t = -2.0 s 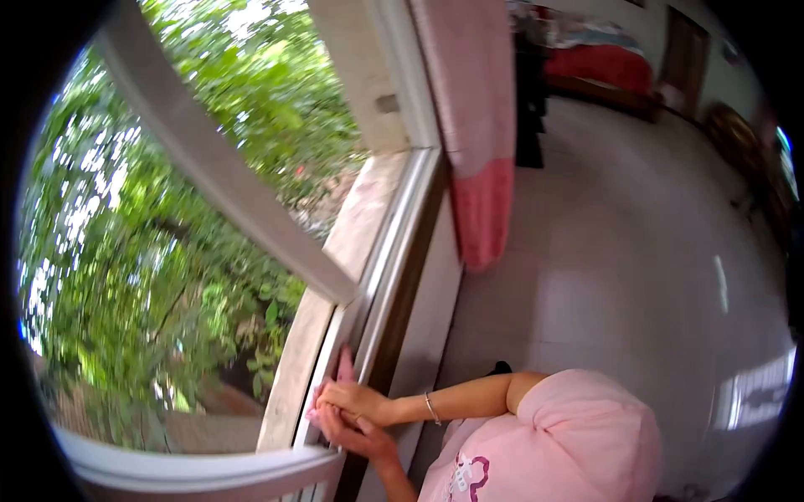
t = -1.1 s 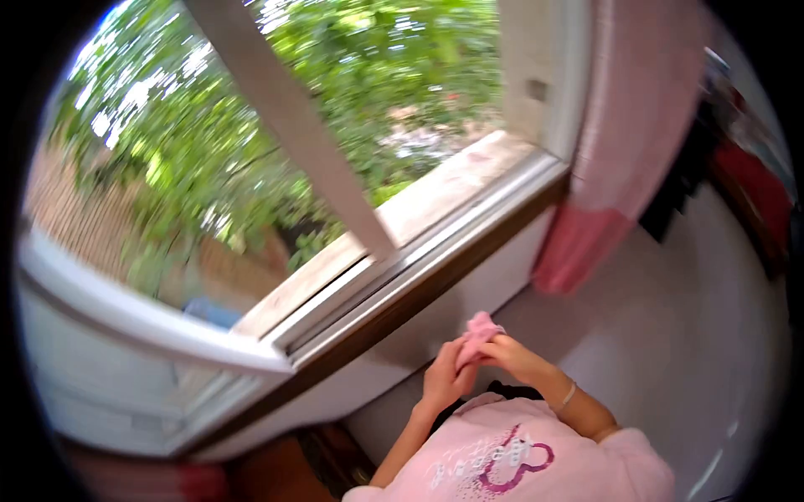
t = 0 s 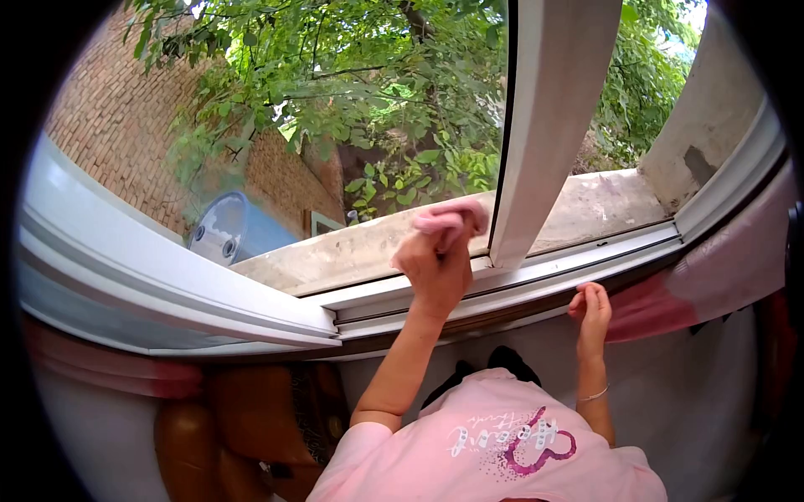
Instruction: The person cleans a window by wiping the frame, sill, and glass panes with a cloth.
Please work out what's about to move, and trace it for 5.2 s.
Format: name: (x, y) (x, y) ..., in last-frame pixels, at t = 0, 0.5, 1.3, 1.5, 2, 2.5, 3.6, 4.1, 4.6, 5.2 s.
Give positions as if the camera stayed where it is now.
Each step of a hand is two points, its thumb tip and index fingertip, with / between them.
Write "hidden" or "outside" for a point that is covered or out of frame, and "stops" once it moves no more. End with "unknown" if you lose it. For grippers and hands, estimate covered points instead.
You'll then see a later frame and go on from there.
pink cleaning cloth: (450, 222) (422, 203) (413, 189) (419, 206) (412, 185) (425, 213) (402, 198) (417, 219) (435, 235) (452, 217)
left hand: (467, 210)/(473, 210) (437, 190)/(434, 212) (424, 199)/(420, 171) (428, 204)/(428, 185) (429, 193)/(427, 166) (435, 219)/(434, 193) (420, 219)/(410, 184) (434, 237)/(422, 201) (441, 253)/(443, 236) (457, 230)/(470, 214)
right hand: (590, 287)/(580, 289) (584, 263)/(580, 264) (582, 260)/(580, 262) (582, 260)/(580, 261) (582, 262)/(579, 263) (582, 261)/(579, 262) (583, 261)/(580, 262) (581, 259)/(579, 260) (612, 254)/(606, 254) (607, 244)/(601, 245)

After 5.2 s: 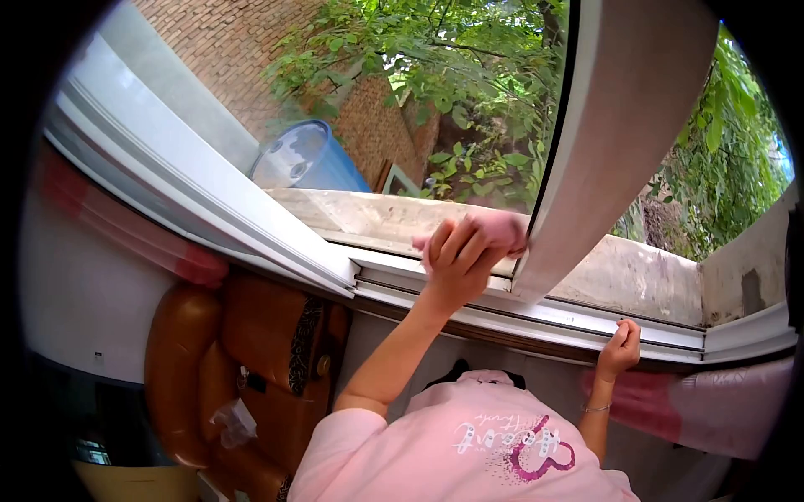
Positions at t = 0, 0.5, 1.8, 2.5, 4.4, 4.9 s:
pink cleaning cloth: (487, 233) (432, 182) (294, 124) (503, 229) (369, 124) (323, 77)
left hand: (487, 247)/(504, 238) (475, 221)/(452, 177) (315, 118)/(260, 83) (524, 293)/(510, 232) (398, 280)/(405, 261) (397, 280)/(406, 261)
right hand: (627, 324)/(622, 322) (622, 324)/(616, 323) (618, 326)/(615, 326) (552, 315)/(553, 305) (380, 120)/(357, 102) (344, 85)/(320, 71)

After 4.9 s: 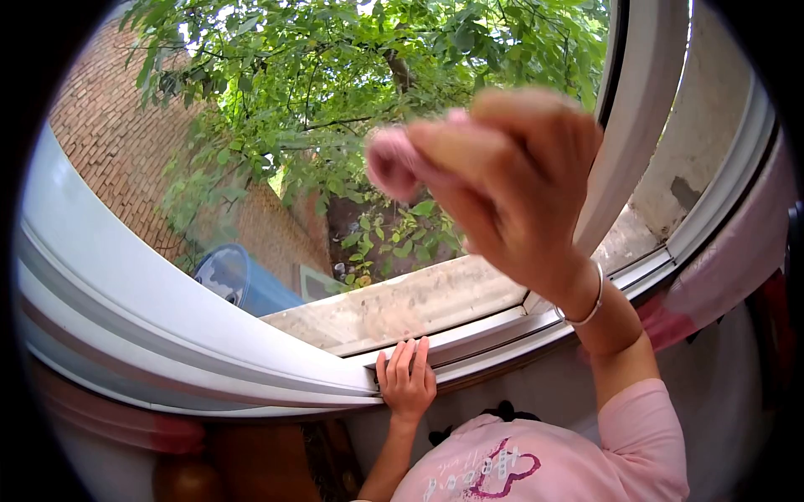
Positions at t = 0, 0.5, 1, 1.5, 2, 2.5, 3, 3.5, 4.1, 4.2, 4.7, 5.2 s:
pink cleaning cloth: (408, 158) (470, 234) (527, 138) (435, 256) (448, 213) (464, 187) (481, 272) (552, 43) (455, 165) (521, 72) (431, 300) (533, 88)
right hand: (425, 167)/(423, 150) (492, 222)/(495, 193) (539, 115)/(507, 103) (412, 244)/(397, 248) (447, 212)/(428, 208) (451, 185)/(428, 185) (448, 279)/(449, 278) outside (454, 135)/(411, 148) (515, 36)/(468, 37) (418, 297)/(412, 317) (527, 56)/(484, 64)

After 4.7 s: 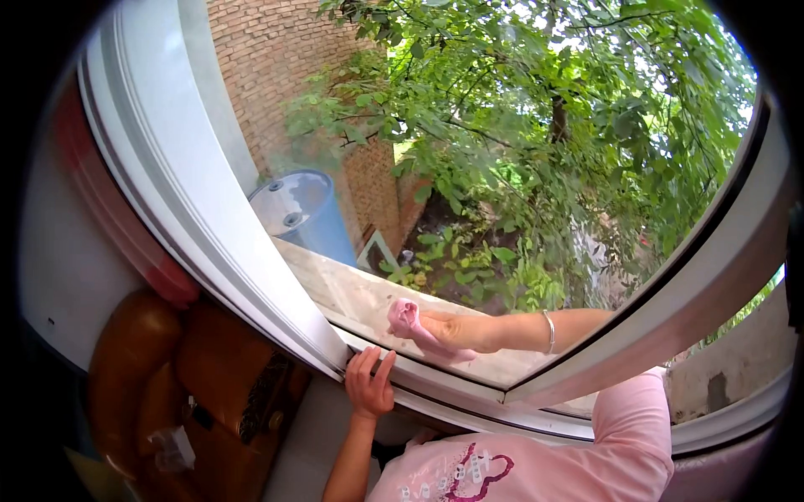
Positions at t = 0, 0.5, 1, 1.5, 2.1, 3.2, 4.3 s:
pink cleaning cloth: (418, 330) (561, 173) (378, 208) (457, 278) (517, 334) (746, 162) hidden
right hand: (406, 319)/(395, 332) (578, 136)/(501, 123) (407, 196)/(356, 224) unknown

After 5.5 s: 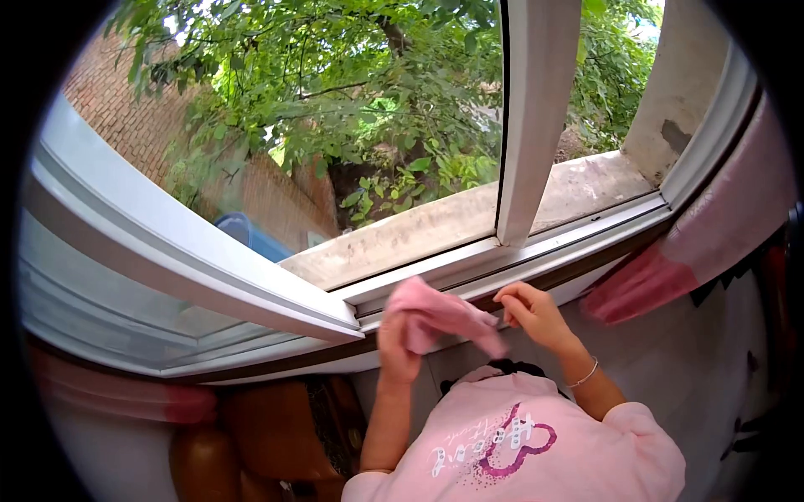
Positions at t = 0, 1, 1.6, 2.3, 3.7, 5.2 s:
pink cleaning cloth: (437, 316) (296, 263) (496, 209) (392, 279) (435, 299) (642, 204)
left hand: (394, 313)/(402, 292) (352, 252)/(323, 238) (487, 231)/(493, 215) (386, 303)/(387, 290) (470, 280)/(464, 275) (451, 276)/(450, 274)
right hand: (506, 298)/(499, 299) (552, 241)/(548, 241) (543, 233)/(541, 235) (544, 234)/(542, 234) (541, 240)/(540, 243) (644, 205)/(645, 202)

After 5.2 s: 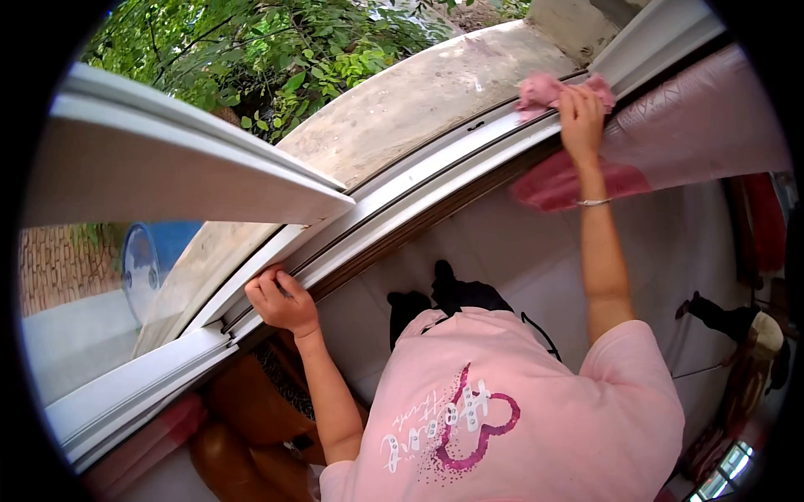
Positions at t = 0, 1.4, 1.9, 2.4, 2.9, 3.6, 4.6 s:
pink cleaning cloth: (559, 94) (586, 101) hidden (626, 98) (592, 91) (535, 112) (536, 73)
left hand: (277, 272)/(277, 268) (551, 105)/(556, 98) (555, 115)/(562, 95) (557, 133)/(557, 88) (550, 138)/(556, 74) (450, 35)/(450, 29) (474, 52)/(481, 51)
right hand: (561, 95)/(563, 90) (592, 108)/(595, 100) unknown

